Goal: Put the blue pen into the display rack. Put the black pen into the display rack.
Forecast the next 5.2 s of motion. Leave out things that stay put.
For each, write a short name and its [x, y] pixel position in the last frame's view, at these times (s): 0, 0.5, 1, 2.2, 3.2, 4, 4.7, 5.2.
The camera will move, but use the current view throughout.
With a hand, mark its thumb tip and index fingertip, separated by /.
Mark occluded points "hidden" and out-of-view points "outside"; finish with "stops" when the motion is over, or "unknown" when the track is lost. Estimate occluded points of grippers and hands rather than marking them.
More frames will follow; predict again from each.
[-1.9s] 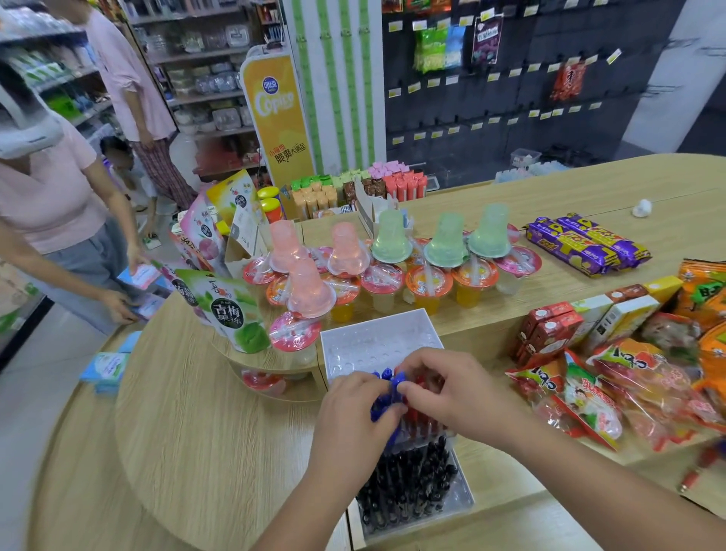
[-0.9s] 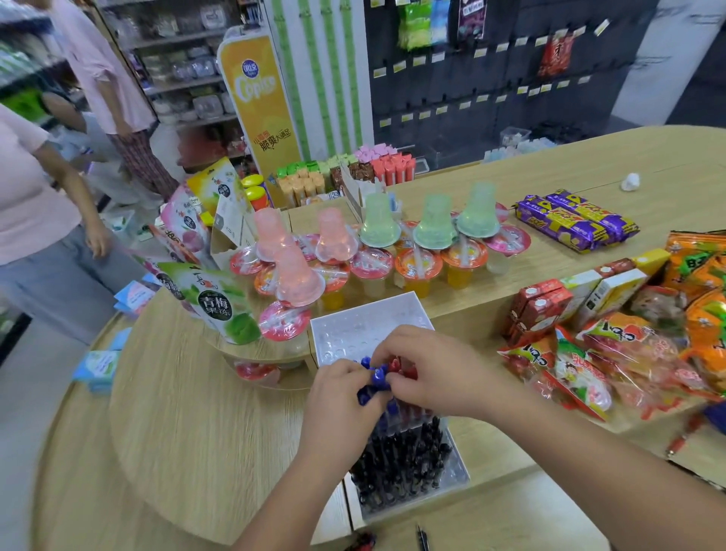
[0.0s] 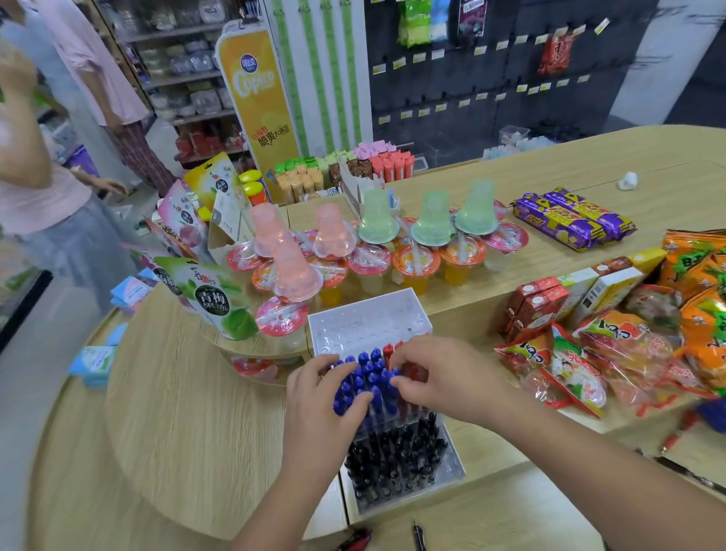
blue pen: [388, 379] [385, 395] hidden hidden hidden hidden hidden hidden
black pen: [353, 540] [353, 540] [353, 540] [349, 549] [446, 471] [456, 427] [453, 416] hidden
black pen: [419, 537] [419, 537] [419, 537] [409, 544] [478, 451] [452, 464] [479, 390] [455, 409]
left hand: [370, 395]/[356, 365] [369, 393]/[357, 363] [323, 436]/[314, 412] outside [431, 482]/[438, 470] [437, 444]/[439, 433] [453, 422]/[455, 402] [433, 454]/[428, 428]
right hand: [393, 378]/[390, 370] [391, 383]/[387, 378] [412, 424]/[406, 419] [408, 546]/[415, 547] [475, 450]/[474, 451] [446, 475]/[448, 468] [471, 400]/[470, 394] [450, 416]/[452, 413]

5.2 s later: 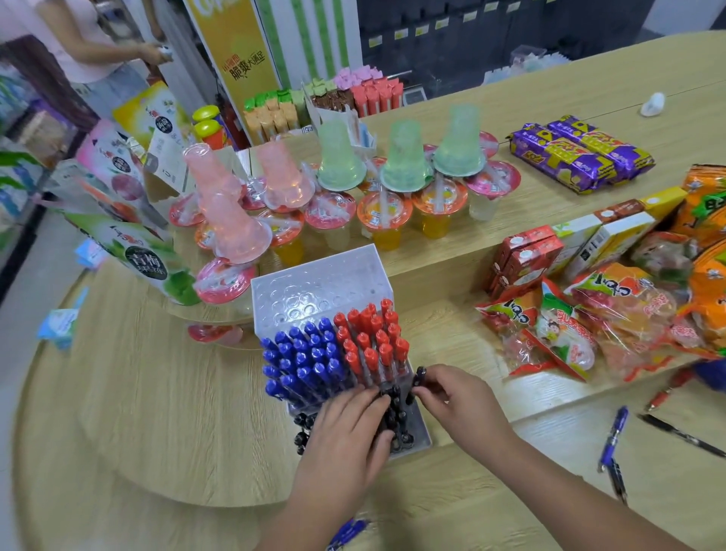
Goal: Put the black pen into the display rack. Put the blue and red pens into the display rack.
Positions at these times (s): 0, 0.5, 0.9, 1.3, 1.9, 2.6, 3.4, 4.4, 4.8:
black pen: [416, 383] [410, 397] hidden hidden hidden hidden hidden hidden hidden
red pen: [339, 520] [339, 520] [339, 520] [339, 520] [343, 519] [321, 518] [232, 323] [219, 269] [201, 273]
blue pen: [341, 532] [341, 532] [341, 532] [341, 532] [344, 529] [323, 525] [235, 338] [235, 283] [218, 281]
blue pen: [349, 534] [349, 534] [349, 534] [349, 534] [349, 541] outside [294, 323] [256, 234] [247, 233]
left hand: [389, 432]/[387, 401] [393, 441]/[385, 403] [384, 435]/[378, 395] outside/[293, 540] [328, 539]/[325, 523] [310, 550]/outside [230, 381]/[231, 355] [237, 282]/[242, 274] [219, 287]/[225, 269]
right hand: [413, 388]/[417, 384] [406, 403]/[415, 402] [426, 413]/[426, 401] [387, 545]/[378, 530] [350, 529]/[362, 494] [326, 542]/[327, 540] [263, 345]/[258, 337] [249, 225]/[246, 224] [241, 226]/[234, 223]

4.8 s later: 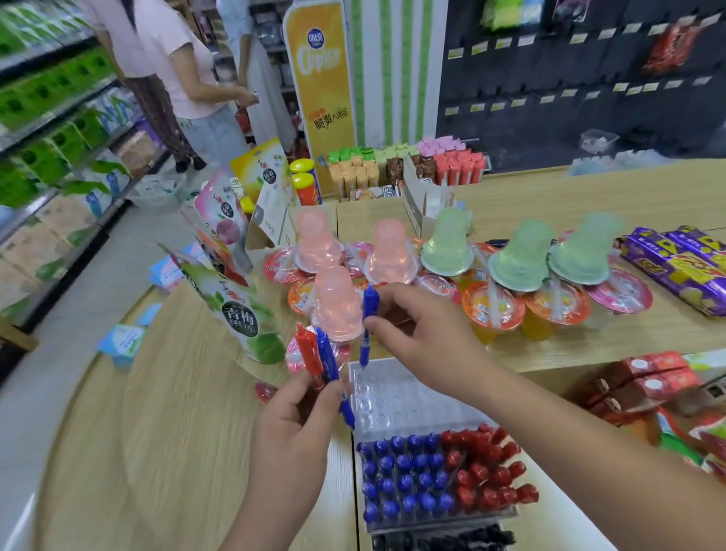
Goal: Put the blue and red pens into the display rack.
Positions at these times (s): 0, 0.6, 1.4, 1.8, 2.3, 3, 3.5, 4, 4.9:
red pen: [310, 356] [314, 348] [306, 351] [309, 349] [329, 357] [559, 362] [506, 324] [494, 333] [493, 335]
blue pen: [334, 375] [336, 368] [352, 352] stops
blue pen: [368, 324] [353, 346] [362, 346] [357, 358] stops
left hand: [337, 384]/[353, 372] [340, 376]/[354, 364] [329, 377]/[345, 355] [333, 375]/[345, 357] [353, 391]/[365, 373] [487, 464]/[467, 389] [480, 465]/[452, 383] [467, 455]/[454, 391] [433, 530]/[419, 444]
right hand: [369, 320]/[363, 316] [349, 348]/[345, 325] [361, 335]/[361, 332] [353, 352]/[356, 345] [370, 359]/[363, 349] [563, 353]/[563, 349] [512, 319]/[503, 310] [497, 331]/[489, 321] [505, 482]/[488, 434]

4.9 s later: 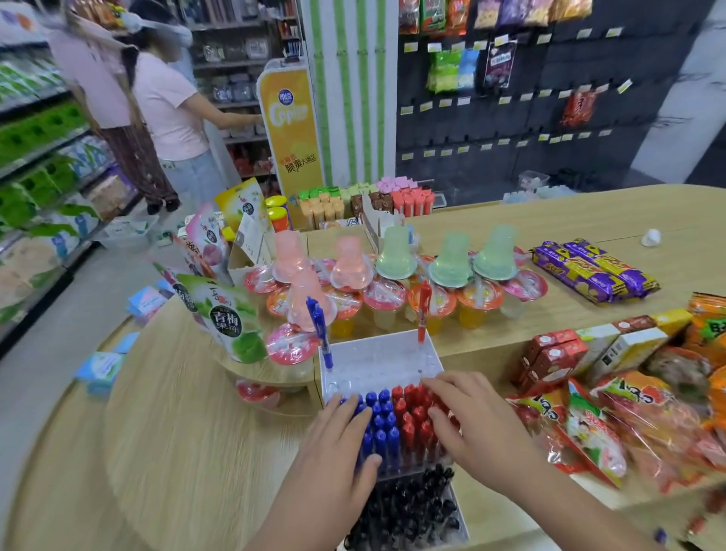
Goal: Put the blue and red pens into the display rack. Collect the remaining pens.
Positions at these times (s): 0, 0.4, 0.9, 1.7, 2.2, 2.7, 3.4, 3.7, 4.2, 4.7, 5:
black pen: hidden hidden outside outside outside [653, 537] outside outside outside outside outside
black pen: hidden hidden outside outside outside [708, 550] outside outside outside outside outside
blue pen: [660, 535] [660, 535] [660, 535] [660, 535] [660, 535] [667, 548] outside outside outside outside outside
red pen: hidden hidden [704, 515] [704, 515] [704, 515] [704, 515] outside outside outside outside outside
left hand: [381, 442]/[370, 387] [384, 450]/[371, 410] [417, 547]/[428, 501] outside outside outside/[648, 543] outside outside outside outside outside
right hand: [433, 409]/[423, 382] [431, 413]/[417, 395] [591, 519]/[569, 499] outside outside outside outside outside outside outside outside

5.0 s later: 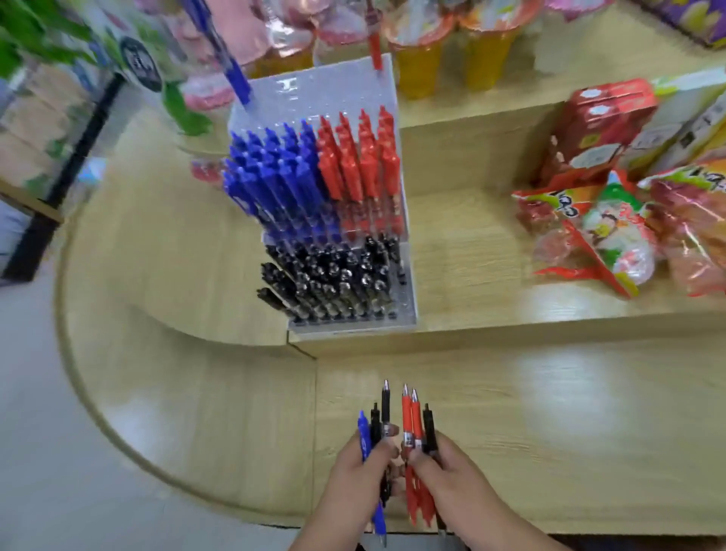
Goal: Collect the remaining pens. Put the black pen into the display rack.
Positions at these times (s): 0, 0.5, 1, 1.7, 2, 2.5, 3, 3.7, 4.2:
black pen: [375, 437] [253, 407] [291, 401] [291, 391] [275, 391] [261, 311] [327, 253] [367, 232] hidden
black pen: [431, 443] [283, 416] [309, 405] [333, 408] [343, 410] [433, 312] [410, 261] [395, 275] [418, 264]
blue pen: [369, 460] [254, 437] [290, 431] [306, 423] stops
black pen: [386, 429] [278, 405] [309, 410] [320, 413] stops
red pen: [408, 449] [275, 425] [303, 414] [326, 415] stops
red pen: [417, 449] [289, 428] [314, 417] [342, 415] stops
left hand: [394, 443]/[403, 435] [271, 417]/[280, 408] [307, 410]/[314, 404] [296, 400]/[292, 401] [281, 411]/[272, 407] [285, 348]/[283, 316] [347, 288]/[349, 259] [382, 263]/[387, 250] [355, 317]/[363, 279]
right hand: [409, 450]/[397, 438] [265, 423]/[258, 421] [302, 410]/[287, 423] [325, 411]/[327, 406] [342, 420]/[335, 411] [427, 325]/[429, 310] [407, 269]/[408, 265] [385, 285]/[379, 268] [406, 282]/[410, 280]

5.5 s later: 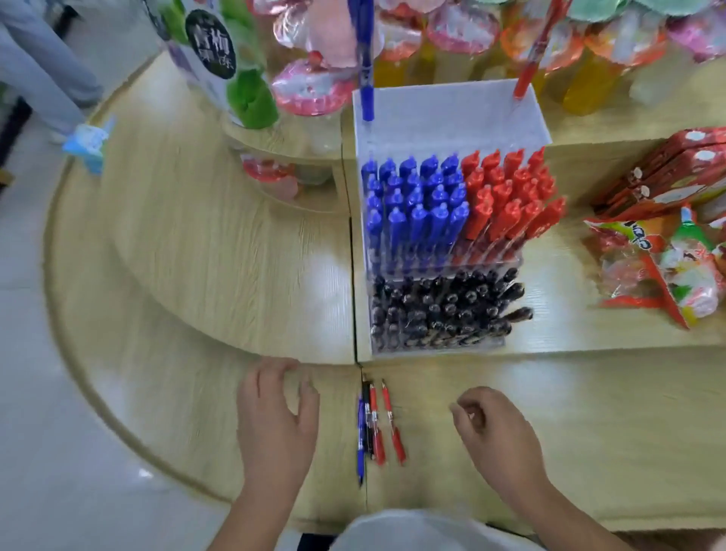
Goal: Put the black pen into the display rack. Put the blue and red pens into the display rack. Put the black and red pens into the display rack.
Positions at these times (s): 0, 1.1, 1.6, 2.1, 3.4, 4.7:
blue pen: [361, 441] [321, 365] [329, 23] [349, 32] [362, 30] [362, 30]
red pen: [375, 424] [375, 424] hidden hidden hidden [444, 427]
red pen: [392, 423] [456, 406] [637, 190] outside [556, 35] [556, 35]
left hand: [304, 378]/[298, 365] [324, 384]/[326, 383] [343, 75]/[357, 6] [365, 81]/[379, 17] [323, 137]/[326, 117] [356, 439]/[355, 439]
right hand: [452, 406]/[460, 411] [467, 439]/[468, 428] [685, 179]/outside outside [622, 62]/[652, 47] [458, 454]/[458, 433]

